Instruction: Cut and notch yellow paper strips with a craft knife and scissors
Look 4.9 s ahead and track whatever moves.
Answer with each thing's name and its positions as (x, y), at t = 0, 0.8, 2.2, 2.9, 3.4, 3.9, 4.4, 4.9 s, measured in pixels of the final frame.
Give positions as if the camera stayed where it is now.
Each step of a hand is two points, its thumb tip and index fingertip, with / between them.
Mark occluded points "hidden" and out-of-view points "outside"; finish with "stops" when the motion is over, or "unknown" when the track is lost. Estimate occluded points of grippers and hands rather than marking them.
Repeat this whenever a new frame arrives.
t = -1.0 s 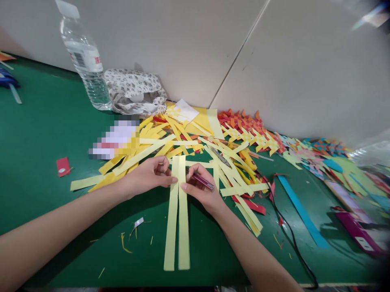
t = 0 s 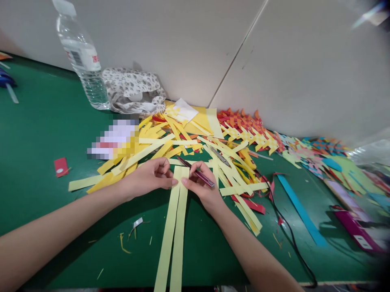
pink craft knife: (200, 175) (198, 177) (214, 174) (209, 197) stops
pale yellow paper strip: (169, 227) (174, 234) stops
pale yellow paper strip: (180, 228) (185, 234) stops
left hand: (179, 181)/(163, 173) (178, 179)/(164, 171) (173, 195)/(181, 192) (174, 196)/(175, 181) (174, 194)/(175, 182) (173, 191)/(173, 183) (172, 190)/(174, 183) (169, 188)/(169, 185)
right hand: (181, 182)/(192, 174) (181, 181)/(190, 176) (195, 167)/(200, 169) (185, 177)/(192, 183) (185, 179)/(190, 185) (185, 179)/(191, 184) (185, 180)/(192, 185) (186, 182)/(193, 188)

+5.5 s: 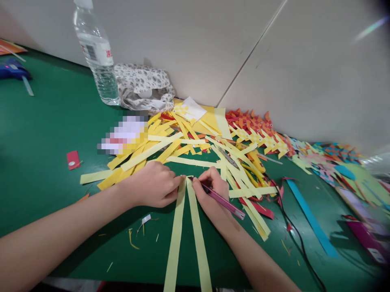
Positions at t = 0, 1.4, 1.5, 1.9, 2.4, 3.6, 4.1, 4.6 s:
pink craft knife: (221, 200) (222, 200) (219, 200) (217, 198) (216, 199) (219, 206) (223, 200) (220, 192)
pale yellow paper strip: (176, 234) (185, 234) (185, 234) (185, 234) (185, 234) (185, 234) (184, 231) (185, 230)
pale yellow paper strip: (198, 234) (198, 234) (198, 234) (198, 234) (198, 234) (210, 235) (210, 232) (199, 231)
left hand: (178, 188)/(178, 184) (177, 188)/(178, 184) (177, 188)/(179, 184) (177, 189)/(178, 184) (177, 189)/(179, 183) (177, 189)/(179, 184) (178, 183)/(177, 178) (187, 181)/(181, 179)
right hand: (195, 179)/(201, 184) (194, 180)/(202, 186) (194, 177)/(201, 183) (192, 176)/(199, 182) (192, 177)/(198, 184) (193, 184)/(200, 190) (199, 175)/(196, 175) (194, 179)/(202, 175)

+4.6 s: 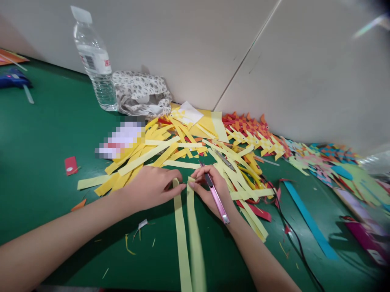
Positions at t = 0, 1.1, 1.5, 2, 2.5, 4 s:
pink craft knife: (215, 195) (230, 189) (206, 198) (195, 202) (223, 192) (234, 192)
pale yellow paper strip: (181, 234) (172, 234) (172, 234) (167, 241) (170, 207) (176, 158)
pale yellow paper strip: (194, 234) (189, 226) (176, 230) (180, 239) (180, 208) (195, 192)
left hand: (183, 184)/(178, 183) (174, 162)/(169, 171) (174, 172)/(172, 169) (176, 178)/(172, 175) (184, 188)/(181, 191) (176, 166)/(170, 151)
right hand: (190, 182)/(198, 178) (199, 175)/(208, 172) (180, 183)/(189, 179) (179, 185)/(182, 183) (204, 167)/(212, 166) (207, 171)/(214, 169)

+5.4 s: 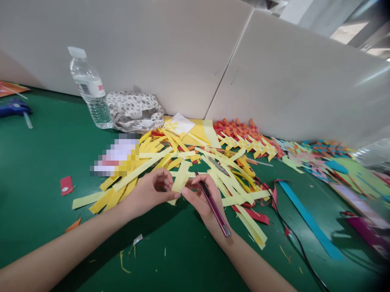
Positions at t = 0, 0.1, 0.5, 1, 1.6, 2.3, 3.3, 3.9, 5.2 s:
pink craft knife: (214, 208) (213, 211) (213, 211) (220, 208) (230, 197) (231, 199) (232, 200) (230, 199) (220, 211)
pale yellow paper strip: (179, 182) (183, 189) (183, 195) (187, 198) (190, 189) (188, 180) (189, 176) (189, 178) (173, 202)
pale yellow paper strip: (182, 178) (185, 187) (184, 193) (188, 197) (192, 188) (189, 180) (191, 176) (190, 178) (174, 201)
left hand: (180, 195)/(170, 185) (183, 204)/(174, 189) (182, 197)/(169, 188) (183, 211)/(175, 198) (179, 201)/(169, 189) (177, 188)/(171, 177) (176, 181)/(174, 176) (176, 182)/(171, 183) (182, 197)/(177, 199)
right hand: (183, 192)/(194, 185) (182, 192)/(196, 186) (183, 192)/(198, 186) (192, 182)/(208, 181) (204, 175)/(215, 176) (206, 173)/(218, 175) (208, 173)/(221, 174) (208, 173)/(221, 175) (188, 190)/(204, 184)

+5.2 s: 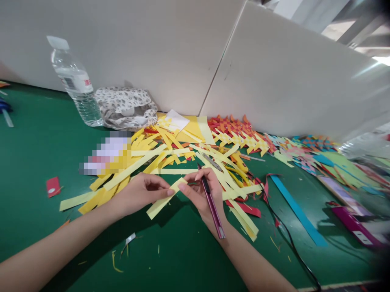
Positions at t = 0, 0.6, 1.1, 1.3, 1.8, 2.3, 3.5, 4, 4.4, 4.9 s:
pink craft knife: (212, 206) (216, 196) (214, 197) (221, 195) (208, 199) (205, 196) (202, 200) (207, 211) (199, 204) (199, 203)
pale yellow paper strip: (166, 199) (167, 197) (167, 196) (173, 181) (166, 172) (164, 170) (156, 198) stops
pale yellow paper strip: (167, 198) (168, 197) (168, 196) (175, 181) (169, 174) (166, 172) (175, 162) (166, 177) (152, 175) (159, 173)
left hand: (175, 193)/(171, 196) (176, 192)/(171, 197) (175, 190)/(172, 195) (169, 185)/(172, 183) (166, 172)/(166, 167) (158, 163)/(142, 166) (167, 180)/(168, 158) (165, 177)/(173, 168) (161, 164)/(169, 168) (157, 159)/(163, 155)
right hand: (181, 187)/(197, 180) (188, 175)/(201, 175) (184, 178)/(197, 176) (190, 176)/(201, 174) (178, 187)/(196, 175) (175, 188)/(192, 177) (182, 181)/(194, 178) (175, 200)/(188, 189) (172, 194)/(187, 182) (175, 186)/(191, 180)

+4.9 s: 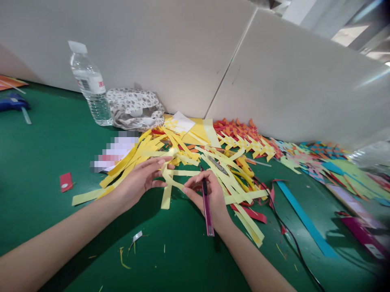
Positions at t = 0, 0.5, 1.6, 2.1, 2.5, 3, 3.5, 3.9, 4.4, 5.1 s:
pink craft knife: (207, 205) (207, 203) (210, 206) (215, 204) (212, 199) (210, 201) (211, 203) (209, 206) stops
pale yellow paper strip: (167, 174) (180, 186) (170, 174) (176, 171) (180, 170) (170, 178) (172, 177) (169, 171) stops
left hand: (166, 161)/(171, 156) (180, 200)/(182, 195) (181, 188)/(178, 182) (175, 177)/(169, 166) (177, 178)/(172, 166) (178, 182)/(174, 168) (178, 189)/(172, 170) (179, 181)/(172, 166) stops
right hand: (183, 187)/(198, 183) (190, 183)/(204, 181) (183, 186)/(194, 185) (181, 196)/(193, 190) (181, 193)/(193, 186) (177, 195)/(189, 189) (179, 195)/(190, 189) (176, 196)/(192, 186) (178, 194)/(193, 186) (180, 193)/(195, 185)

